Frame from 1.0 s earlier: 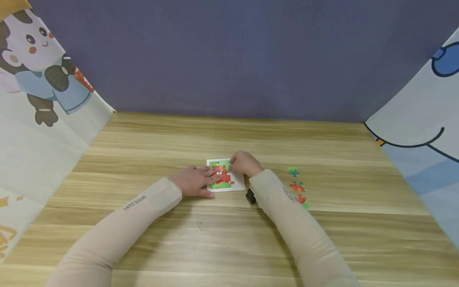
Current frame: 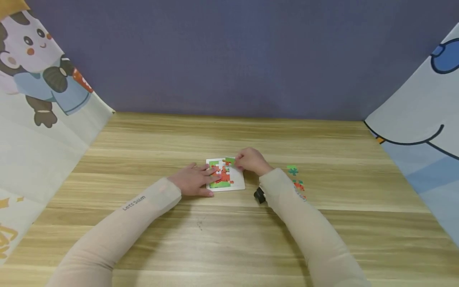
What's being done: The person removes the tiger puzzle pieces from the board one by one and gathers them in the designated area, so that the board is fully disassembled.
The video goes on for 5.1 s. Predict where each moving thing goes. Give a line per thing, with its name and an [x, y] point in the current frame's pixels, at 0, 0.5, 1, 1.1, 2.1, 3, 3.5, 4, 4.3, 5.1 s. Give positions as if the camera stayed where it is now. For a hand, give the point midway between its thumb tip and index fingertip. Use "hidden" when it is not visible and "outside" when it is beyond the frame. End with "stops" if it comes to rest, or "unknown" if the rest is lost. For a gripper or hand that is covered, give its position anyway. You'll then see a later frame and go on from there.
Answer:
green and orange edge puzzle piece: [229, 162] [246, 164] [263, 166] [270, 165] [306, 165] [315, 167] [314, 168] [310, 175] stops
right hand: [238, 166] [256, 167] [273, 166] [279, 165] [316, 162] [327, 166] [326, 168] [321, 171] [303, 166] [264, 162]

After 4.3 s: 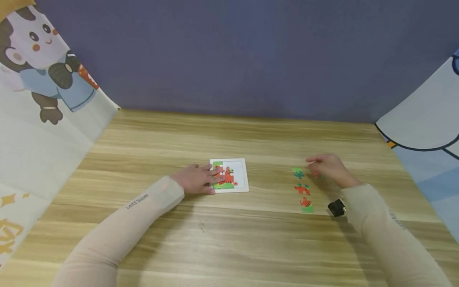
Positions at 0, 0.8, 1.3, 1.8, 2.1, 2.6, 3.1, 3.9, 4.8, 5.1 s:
right hand: [310, 164] [270, 160] [254, 163] [238, 167] [235, 170] [233, 174] [231, 174] [229, 172] [228, 169] [234, 167]

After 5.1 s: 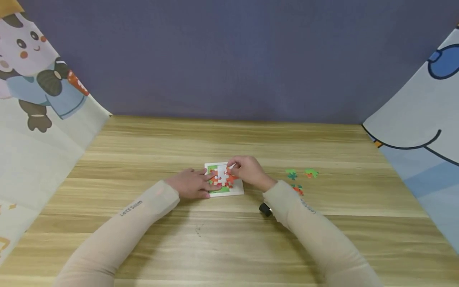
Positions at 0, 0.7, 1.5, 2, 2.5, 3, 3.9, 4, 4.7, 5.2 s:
orange tiger face puzzle piece: [231, 175] [247, 175] [287, 179] [309, 181] [316, 186] [317, 187] [318, 188] stops
right hand: [229, 170] [248, 169] [290, 172] [313, 174] [321, 179] [322, 181] [322, 181] [322, 181] [324, 184] [312, 181]

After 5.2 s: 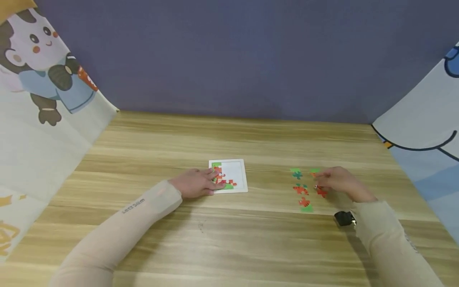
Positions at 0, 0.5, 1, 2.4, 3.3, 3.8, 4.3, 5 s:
orange puzzle piece with green strip: [229, 185] [229, 185] [229, 185] [229, 185] [227, 185] [227, 185] [232, 184] [254, 177]
right hand: [317, 181] [288, 175] [257, 173] [234, 184] [234, 185] [234, 184] [239, 181] [261, 176]

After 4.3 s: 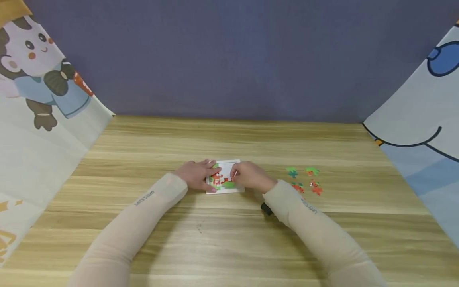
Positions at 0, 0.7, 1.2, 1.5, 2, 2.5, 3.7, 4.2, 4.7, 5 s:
orange puzzle piece with green strip: [229, 183] [250, 176] [269, 175] [284, 176] [305, 182] [316, 191] [321, 202] stops
right hand: [235, 181] [257, 175] [277, 173] [291, 175] [312, 181] [325, 191] [329, 199] unknown

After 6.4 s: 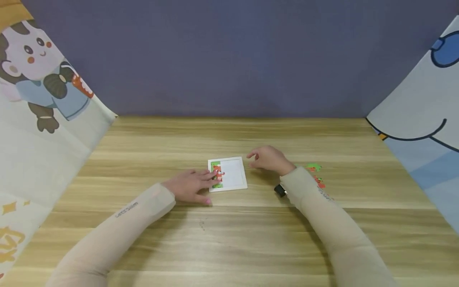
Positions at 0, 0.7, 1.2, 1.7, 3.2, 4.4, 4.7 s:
green corner puzzle piece: [216, 164] [216, 164] [216, 164] [214, 165] [212, 161] [235, 161] [248, 160]
left hand: [217, 193] [215, 195] [215, 195] [216, 195] [215, 195] [221, 177] [220, 175]
right hand: [250, 162] [227, 168] [221, 172] [221, 171] [219, 164] [241, 162] [254, 160]

